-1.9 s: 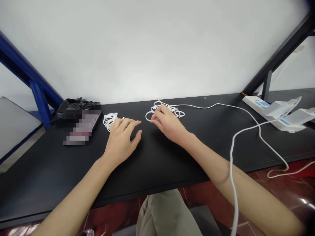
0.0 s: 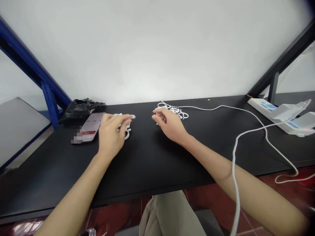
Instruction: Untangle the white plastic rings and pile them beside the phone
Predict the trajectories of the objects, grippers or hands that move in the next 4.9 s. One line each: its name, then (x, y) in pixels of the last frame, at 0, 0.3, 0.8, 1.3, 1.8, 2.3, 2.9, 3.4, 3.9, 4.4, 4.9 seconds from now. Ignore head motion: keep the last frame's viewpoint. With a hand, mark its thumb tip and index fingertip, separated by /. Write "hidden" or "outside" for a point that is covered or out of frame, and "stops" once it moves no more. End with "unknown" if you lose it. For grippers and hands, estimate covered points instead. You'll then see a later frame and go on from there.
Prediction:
white plastic ring: (129, 119) (114, 117) (115, 120) hidden hidden hidden hidden hidden hidden hidden hidden
white plastic ring: hidden (160, 121) (159, 121) (145, 124) (143, 130) (145, 134) (118, 122) (116, 120) hidden hidden hidden
white plastic ring: hidden hidden hidden (175, 127) (175, 127) (175, 127) (172, 128) (170, 128) (151, 131) (146, 130) (146, 133)
left hand: (129, 121)/(133, 117) (111, 116)/(114, 114) (118, 121)/(120, 121) (145, 134)/(143, 118) (147, 134)/(145, 123) (150, 137)/(148, 128) (125, 121)/(118, 113) (123, 123)/(118, 117) (147, 135)/(145, 122) (148, 136)/(146, 125) (148, 136)/(145, 127)
right hand: (154, 117)/(153, 114) (161, 116)/(160, 116) (163, 123)/(161, 123) (146, 127)/(147, 128) (145, 131)/(141, 124) (146, 129)/(145, 133) (160, 118)/(163, 118) (170, 124)/(167, 123) (154, 129)/(151, 128) (153, 123)/(149, 123) (145, 129)/(142, 131)

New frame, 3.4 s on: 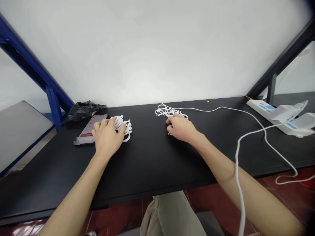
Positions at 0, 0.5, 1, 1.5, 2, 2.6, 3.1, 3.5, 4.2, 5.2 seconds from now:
white plastic ring: (170, 130) (151, 132) (147, 132) (146, 134) (146, 133) (120, 124) (123, 124) hidden hidden hidden
white plastic ring: hidden hidden hidden hidden hidden hidden hidden (143, 120) (146, 128) (120, 123)
left hand: (124, 125)/(119, 119) (148, 137)/(146, 124) (149, 137)/(146, 127) (148, 137)/(146, 128) (148, 137)/(146, 128) (126, 125)/(119, 118) (130, 124)/(125, 115) (138, 126)/(138, 121) (145, 134)/(146, 135) (125, 126)/(125, 125)
right hand: (170, 126)/(167, 124) (154, 130)/(152, 129) (154, 125)/(149, 124) (145, 131)/(143, 132) (145, 129)/(143, 131) (164, 118)/(166, 117) (153, 122)/(153, 117) (144, 138)/(141, 131) (148, 125)/(145, 127) (181, 120)/(181, 117)

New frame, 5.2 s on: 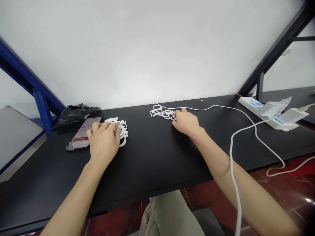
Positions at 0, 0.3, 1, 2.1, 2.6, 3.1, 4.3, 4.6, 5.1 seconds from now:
white plastic ring: (175, 116) (174, 111) (140, 123) (139, 132) (106, 122) (108, 125) hidden hidden hidden
white plastic ring: hidden hidden hidden hidden (160, 121) (159, 121) (139, 133) (140, 135) (123, 130)
left hand: (119, 128)/(120, 127) (122, 127)/(122, 125) (137, 132)/(137, 120) (143, 136)/(141, 126) (110, 122)/(106, 116) (113, 122)/(110, 118) (145, 138)/(142, 126) (146, 139)/(142, 130) (129, 129)/(123, 120)
right hand: (176, 119)/(176, 116) (176, 111)/(175, 111) (148, 127)/(143, 128) (146, 127)/(142, 130) (164, 113)/(163, 113) (158, 120)/(159, 121) (142, 130)/(139, 131) (143, 130)/(140, 134) (157, 118)/(159, 114)

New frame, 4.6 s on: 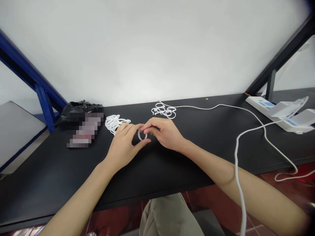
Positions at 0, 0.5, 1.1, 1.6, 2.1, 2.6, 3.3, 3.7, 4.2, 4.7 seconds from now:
white plastic ring: (142, 134) (125, 128) hidden hidden hidden hidden hidden hidden hidden hidden
white plastic ring: hidden hidden (172, 107) (140, 127) (139, 126) (143, 131) (144, 130) (126, 132) hidden hidden
left hand: (148, 139)/(144, 129) (131, 128)/(125, 118) (130, 130)/(127, 121) (140, 133)/(141, 131) (143, 135)/(144, 137) (146, 138)/(146, 139) (145, 137)/(146, 138) (130, 130)/(128, 132) (133, 130)/(133, 130) (137, 132)/(137, 132)
right hand: (146, 129)/(143, 133) (160, 117)/(162, 112) (174, 110)/(173, 109) (147, 128)/(142, 129) (144, 129)/(141, 123) (147, 127)/(143, 129) (145, 126)/(144, 127) (165, 117)/(167, 115) (165, 118)/(165, 119) (162, 111)/(160, 113)

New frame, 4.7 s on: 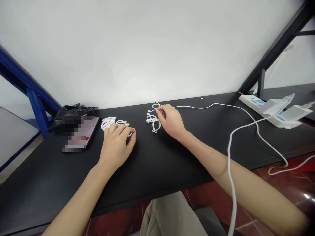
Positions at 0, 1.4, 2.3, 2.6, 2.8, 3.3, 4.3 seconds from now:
white plastic ring: (156, 125) (152, 126) (145, 129) (145, 129) (146, 130) (143, 127) (116, 128)
left hand: (134, 134)/(134, 134) (157, 133)/(150, 118) (149, 130)/(148, 126) (149, 130)/(147, 124) (150, 130)/(148, 124) (148, 128)/(144, 120) (125, 128)/(115, 120)
right hand: (158, 111)/(156, 113) (148, 115)/(150, 124) (147, 119)/(146, 126) (145, 120)/(145, 126) (146, 119)/(143, 124) (149, 114)/(145, 120) (155, 126)/(155, 119)

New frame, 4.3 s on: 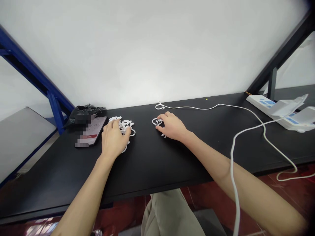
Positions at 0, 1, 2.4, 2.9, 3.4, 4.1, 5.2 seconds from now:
white plastic ring: (157, 121) (149, 121) (149, 123) (148, 122) (130, 124) hidden hidden
white plastic ring: hidden (153, 135) hidden hidden (156, 121) (156, 120) (151, 127)
left hand: (129, 127)/(120, 119) (146, 123)/(148, 126) (151, 125)/(151, 126) (149, 124)/(148, 126) (130, 123)/(127, 124) (147, 128)/(148, 129) (155, 130)/(152, 123)
right hand: (158, 126)/(158, 120) (151, 121)/(148, 120) (151, 116)/(153, 119) (150, 116)/(152, 117) (153, 122)/(159, 127) (153, 133)/(154, 134) (149, 118)/(153, 123)

